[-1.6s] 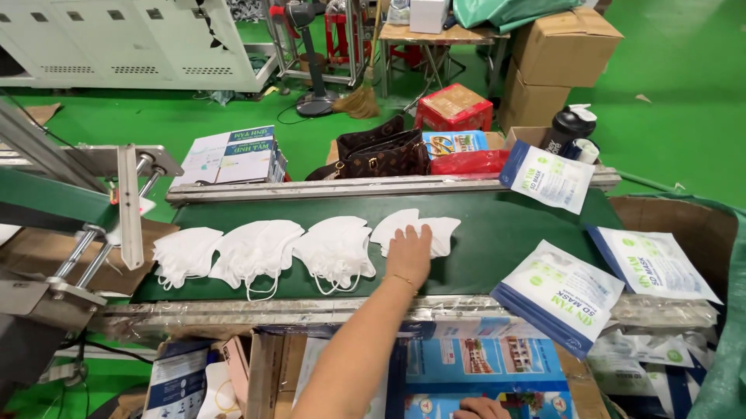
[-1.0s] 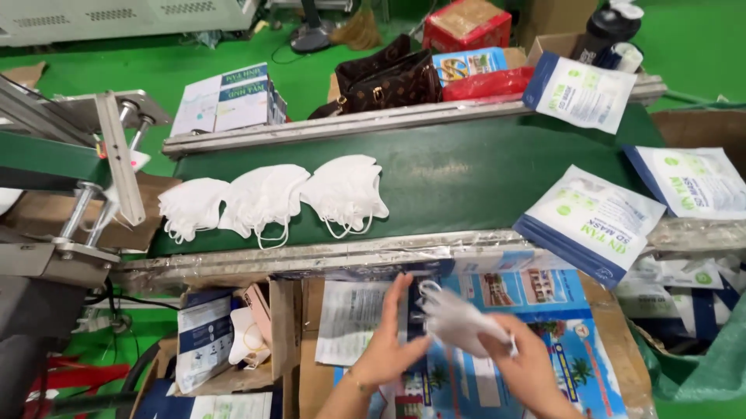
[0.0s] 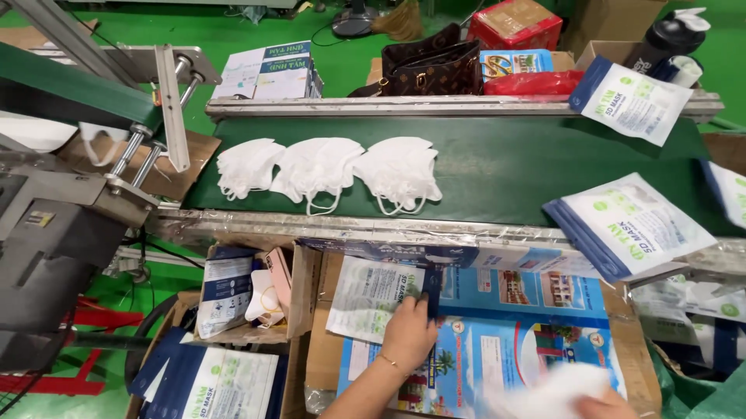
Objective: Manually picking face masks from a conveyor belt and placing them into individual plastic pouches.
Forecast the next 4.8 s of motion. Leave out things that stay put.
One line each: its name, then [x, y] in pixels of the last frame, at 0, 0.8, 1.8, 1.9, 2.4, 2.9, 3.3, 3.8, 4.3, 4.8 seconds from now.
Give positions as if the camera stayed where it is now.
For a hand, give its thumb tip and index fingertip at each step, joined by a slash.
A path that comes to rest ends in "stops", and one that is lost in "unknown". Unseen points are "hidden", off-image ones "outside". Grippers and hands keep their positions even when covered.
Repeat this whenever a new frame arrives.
stack of white masks: [548, 392] [449, 344] hidden hidden hidden hidden hidden hidden hidden hidden
stack of white masks: [399, 171] [399, 171] [399, 171] [399, 171] [399, 171] [399, 171] [488, 165] [481, 316] [473, 322] [482, 338]
white and navy mask pouch: [381, 300] [393, 298] [447, 353] [454, 343] [464, 368] [606, 243] [683, 173] stops
left hand: [431, 320]/[429, 295] [445, 326]/[437, 323] [448, 322]/[443, 322] [439, 314]/[433, 316] [463, 360]/[463, 352] [461, 238]/[447, 207] [469, 194]/[467, 167] [448, 321]/[424, 262] [461, 357]/[476, 294] [457, 355]/[479, 311]
right hand: [539, 382]/[526, 358] [461, 358]/[465, 336] [466, 362]/[463, 339] [466, 369]/[467, 336] [473, 367]/[473, 348] [582, 321]/[576, 309] [517, 348]/[510, 332] [491, 331]/[504, 298] [462, 357]/[478, 314] [483, 352]/[474, 327]

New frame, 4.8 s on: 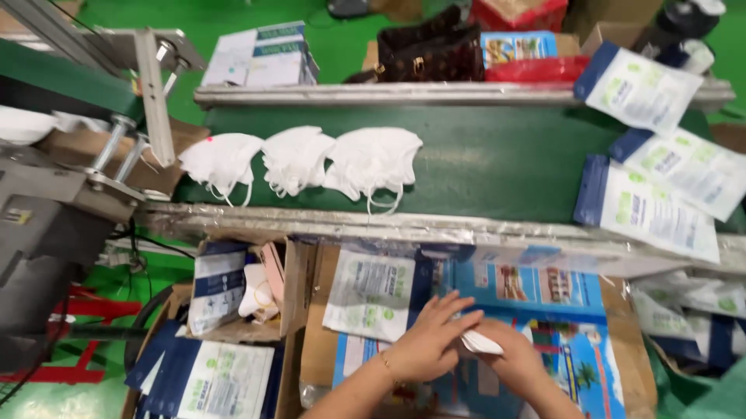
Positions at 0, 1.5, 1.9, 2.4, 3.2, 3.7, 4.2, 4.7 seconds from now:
stack of white masks: [373, 161] [373, 161] [373, 161] [373, 161] [373, 161] [465, 164] [482, 229] [476, 323]
white and navy mask pouch: [378, 293] [450, 356] [454, 351] [466, 373] [495, 371] [665, 225] [698, 184] [698, 184]
left hand: [452, 353]/[475, 309] [444, 320]/[440, 304] [440, 311]/[437, 309] [463, 347]/[460, 337] [472, 337]/[466, 330] [495, 208]/[474, 158] [456, 246]/[465, 228] [463, 359]/[466, 282]
right hand: [478, 349]/[469, 324] [463, 360]/[455, 343] [468, 360]/[466, 343] [474, 355]/[473, 348] [486, 342]/[486, 339] [588, 316]/[572, 296] [545, 315]/[537, 286] [477, 350]/[494, 309]

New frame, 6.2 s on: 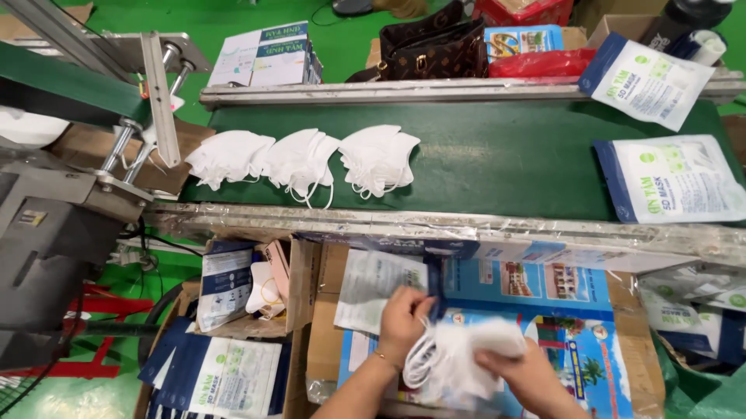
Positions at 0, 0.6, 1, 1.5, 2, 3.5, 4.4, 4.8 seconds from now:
stack of white masks: [466, 355] [482, 323] hidden hidden hidden hidden hidden hidden
stack of white masks: [378, 158] [378, 158] [378, 158] [378, 158] [378, 158] [483, 307] [510, 324] [461, 341]
white and navy mask pouch: [387, 292] [431, 317] [446, 347] [450, 339] [462, 359] [708, 156] stops
left hand: [431, 300]/[424, 301] [458, 315]/[452, 311] [459, 323]/[459, 324] [447, 299]/[445, 298] [466, 328]/[464, 321] [466, 338]/[463, 268] [430, 306]/[426, 285] [422, 290]/[415, 293]
right hand: [472, 355]/[471, 337] [474, 341]/[468, 332] [470, 374]/[462, 363] [470, 346]/[470, 334] [484, 339]/[489, 340] [490, 335]/[505, 298] [534, 322]/[528, 308] [486, 349]/[485, 328]

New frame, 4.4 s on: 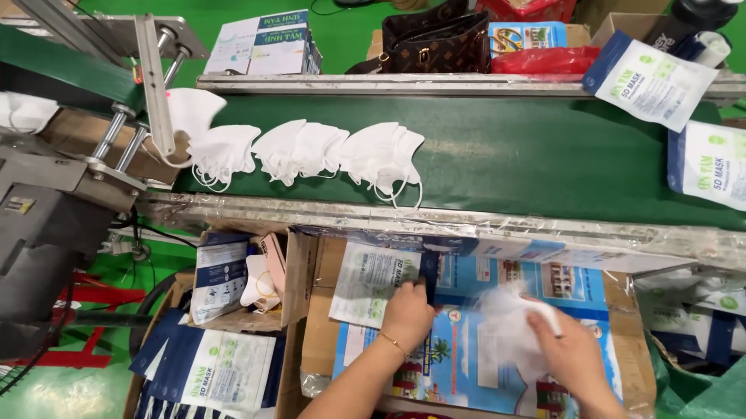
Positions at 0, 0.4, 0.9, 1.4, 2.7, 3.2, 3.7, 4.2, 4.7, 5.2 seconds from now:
stack of white masks: [515, 329] [460, 342] [476, 323] hidden hidden hidden hidden hidden hidden hidden
stack of white masks: [381, 155] [381, 155] [381, 155] [381, 155] [476, 160] [505, 236] [478, 327] [514, 367] [482, 326] [477, 324]
white and navy mask pouch: [380, 285] [382, 286] [410, 304] [442, 350] [680, 228] [725, 183] stops
white and navy mask pouch: hidden hidden [397, 290] [397, 290] [397, 290] [397, 290] [397, 290] [390, 286] [385, 289] [420, 295]
left hand: [426, 304]/[423, 283] [419, 288]/[412, 291] [454, 328]/[444, 326] [456, 323]/[454, 317] [487, 200]/[471, 156] [470, 251]/[480, 234] [456, 350]/[471, 290] [438, 311]/[443, 282] [428, 293]/[423, 283] [449, 324]/[438, 321]
right hand: [530, 323]/[525, 308] [481, 348]/[481, 327] [470, 331]/[466, 322] [464, 353]/[463, 343] [589, 308]/[578, 292] [549, 306]/[540, 277] [469, 349]/[487, 306] [524, 343]/[513, 335] [500, 338]/[495, 315] [473, 326]/[472, 313]

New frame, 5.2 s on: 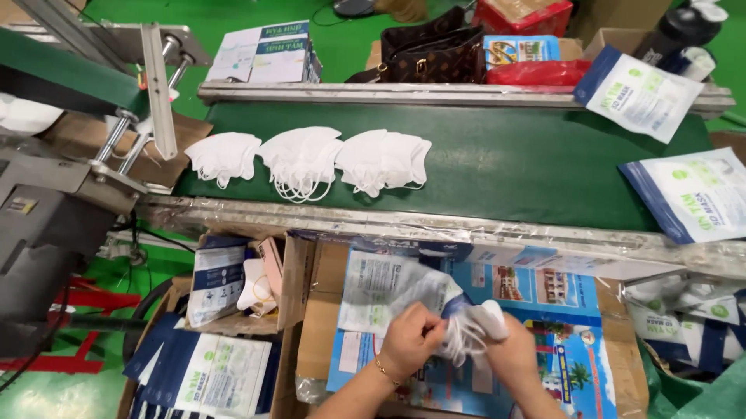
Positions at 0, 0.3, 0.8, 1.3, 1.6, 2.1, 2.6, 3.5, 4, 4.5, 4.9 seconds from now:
stack of white masks: [382, 161] [382, 161] [382, 161] [382, 161] [382, 161] [408, 157] [470, 322] [478, 332] [516, 353] [485, 321] [437, 335]
white and navy mask pouch: [420, 298] [428, 315] [443, 344] [448, 378] [526, 282] [702, 191] stops
white and navy mask pouch: [368, 285] [368, 285] [368, 285] [368, 285] [368, 285] [368, 285] [368, 285] [368, 285] [394, 282] [388, 281] [407, 283]
left hand: [447, 328]/[437, 325] [458, 329]/[451, 326] [447, 311]/[443, 311] [462, 340]/[459, 334] [429, 260]/[421, 239] [403, 179]/[399, 160] [459, 326]/[467, 311] [461, 348]/[482, 297] [432, 304]/[434, 277] [426, 302]/[417, 284] [435, 319]/[424, 314]
right hand: [472, 331]/[471, 318] [469, 348]/[463, 341] [467, 366]/[460, 352] [477, 348]/[478, 347] [543, 315]/[533, 306] [529, 325]/[516, 314] [492, 333]/[521, 286] [471, 352]/[479, 316] [524, 350]/[517, 337] [498, 341]/[492, 312] [444, 342]/[448, 315]

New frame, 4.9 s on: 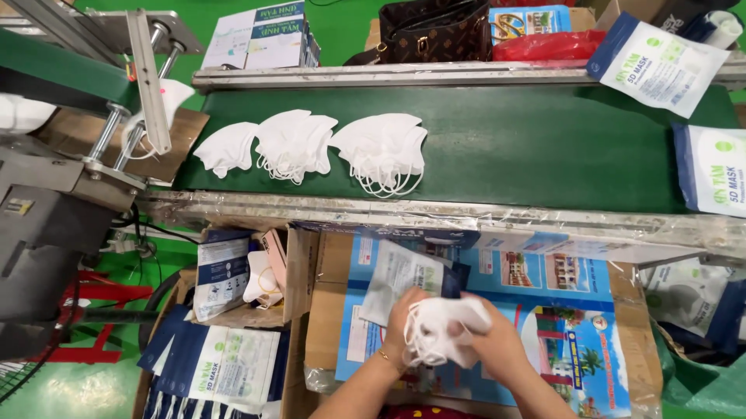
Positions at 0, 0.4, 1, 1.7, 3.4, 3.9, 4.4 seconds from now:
stack of white masks: [445, 328] [472, 319] hidden hidden hidden hidden hidden
stack of white masks: [379, 149] [379, 149] [379, 149] [379, 149] hidden hidden [499, 322]
white and navy mask pouch: [414, 283] [412, 293] [453, 342] [451, 368] outside stops
left hand: [443, 313]/[432, 308] [454, 321]/[447, 321] [453, 308]/[451, 307] [459, 334]/[454, 327] unknown
right hand: [452, 335]/[457, 308] [468, 329]/[464, 318] [463, 355]/[460, 346] [468, 338]/[466, 331] unknown

